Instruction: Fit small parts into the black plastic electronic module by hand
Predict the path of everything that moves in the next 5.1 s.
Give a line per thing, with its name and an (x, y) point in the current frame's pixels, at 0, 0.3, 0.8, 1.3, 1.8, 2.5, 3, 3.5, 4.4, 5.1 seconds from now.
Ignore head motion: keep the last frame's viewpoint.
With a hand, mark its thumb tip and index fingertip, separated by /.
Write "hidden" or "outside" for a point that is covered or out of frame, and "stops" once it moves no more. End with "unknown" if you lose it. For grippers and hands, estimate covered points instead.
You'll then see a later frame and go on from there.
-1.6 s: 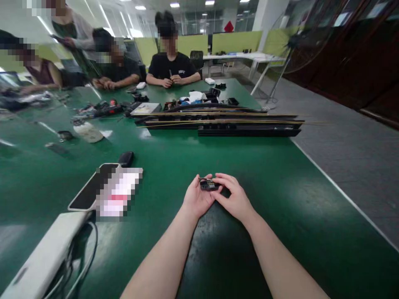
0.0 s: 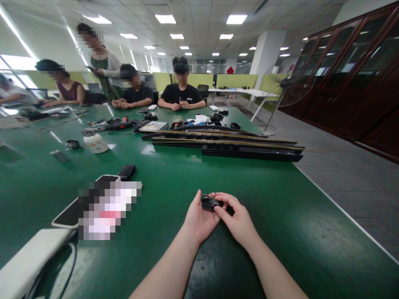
small green circuit board: (214, 201) (216, 200) (223, 195) (227, 193) (227, 193) (227, 193) (227, 193) (227, 193) (227, 193) (219, 197)
right hand: (218, 208)/(215, 200) (219, 204)/(218, 196) (224, 198)/(225, 192) (230, 195)/(230, 190) (231, 195)/(229, 189) (231, 194)/(230, 189) (231, 195)/(230, 190) (231, 194)/(229, 189) (231, 194)/(230, 189) (221, 202)/(219, 194)

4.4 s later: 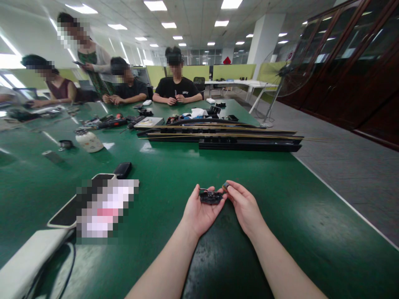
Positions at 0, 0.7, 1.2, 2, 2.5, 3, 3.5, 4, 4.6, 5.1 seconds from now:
small green circuit board: (225, 185) (217, 190) (212, 196) stops
right hand: (229, 187)/(227, 182) (218, 195)/(217, 186) (215, 205)/(209, 196) (217, 206)/(213, 189) (216, 204)/(213, 189) (216, 204)/(213, 190) (216, 205)/(213, 190) (217, 202)/(214, 189) stops

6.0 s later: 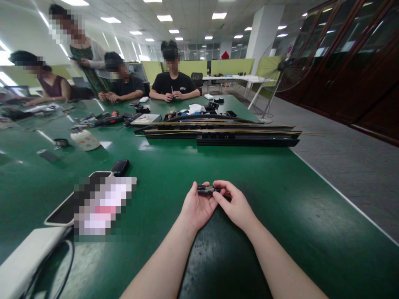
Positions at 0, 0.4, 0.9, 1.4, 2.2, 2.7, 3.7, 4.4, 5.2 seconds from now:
small green circuit board: (209, 189) (209, 189) (210, 189) (210, 190) (212, 191) hidden hidden (215, 186) (223, 179)
right hand: (216, 194)/(213, 184) (216, 191)/(213, 184) (218, 188)/(214, 183) (219, 188)/(214, 183) (213, 198)/(209, 189) (214, 200)/(208, 191) (213, 199)/(207, 191) (217, 190)/(215, 182) (226, 181)/(225, 176)

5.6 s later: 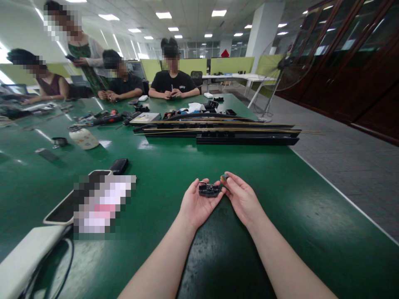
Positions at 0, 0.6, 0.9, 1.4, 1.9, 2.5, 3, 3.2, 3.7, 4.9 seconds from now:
small green circuit board: (225, 176) (226, 176) (226, 176) (226, 176) (226, 177) (215, 183) hidden hidden hidden (212, 184)
left hand: (201, 180)/(208, 181) (201, 180)/(208, 181) (201, 181)/(208, 182) (201, 181)/(207, 182) (201, 182)/(208, 182) (201, 181)/(207, 182) (202, 182)/(207, 183) (201, 182)/(206, 183) (201, 181)/(206, 182) (205, 191)/(208, 178)
right hand: (228, 178)/(227, 174) (229, 177)/(230, 173) (230, 178)/(229, 174) (230, 177)/(230, 173) (229, 177)/(229, 174) (217, 187)/(215, 179) (213, 196)/(208, 189) (213, 197)/(208, 190) (213, 199)/(208, 187) (217, 189)/(218, 176)

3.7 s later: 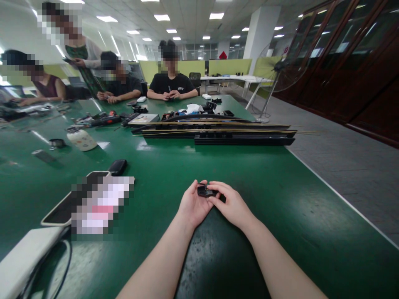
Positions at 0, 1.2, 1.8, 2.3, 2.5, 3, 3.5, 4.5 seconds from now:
black plastic electronic module: (208, 192) (208, 185) (208, 183) (211, 183) (210, 182) (211, 181) (208, 178) (208, 177)
left hand: (199, 181)/(204, 182) (204, 191)/(206, 178) (203, 187)/(208, 177) (201, 178)/(208, 176) (197, 176)/(208, 174) (201, 178)/(206, 175) (197, 177)/(201, 172) (197, 177)/(199, 169)
right hand: (212, 198)/(206, 187) (215, 189)/(216, 176) (215, 187)/(217, 176) (217, 185)/(222, 175) (218, 184)/(222, 175) (217, 184)/(222, 175) (218, 182)/(221, 176) (220, 181)/(218, 177)

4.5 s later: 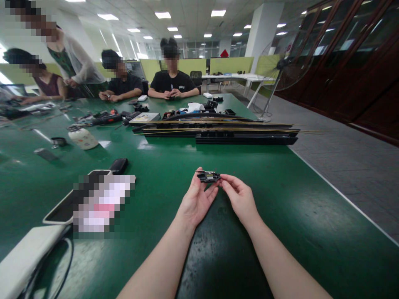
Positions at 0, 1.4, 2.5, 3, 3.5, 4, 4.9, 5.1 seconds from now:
black plastic electronic module: (209, 176) (212, 184) (211, 187) (211, 185) (211, 185) (211, 185) (211, 188) (211, 189)
small green circuit board: (210, 175) (214, 181) (220, 178) (233, 172) (237, 173) (237, 172) (213, 186) (213, 187)
left hand: (198, 176)/(200, 168) (202, 177)/(209, 174) (198, 177)/(208, 177) (198, 176)/(208, 175) (195, 175)/(206, 175) (197, 176)/(207, 174) (204, 179)/(209, 179) (205, 180)/(209, 179)
right hand: (222, 180)/(220, 176) (217, 190)/(213, 184) (222, 181)/(223, 176) (234, 175)/(234, 169) (240, 174)/(239, 171) (241, 173)/(239, 170) (217, 194)/(209, 187) (217, 195)/(209, 188)

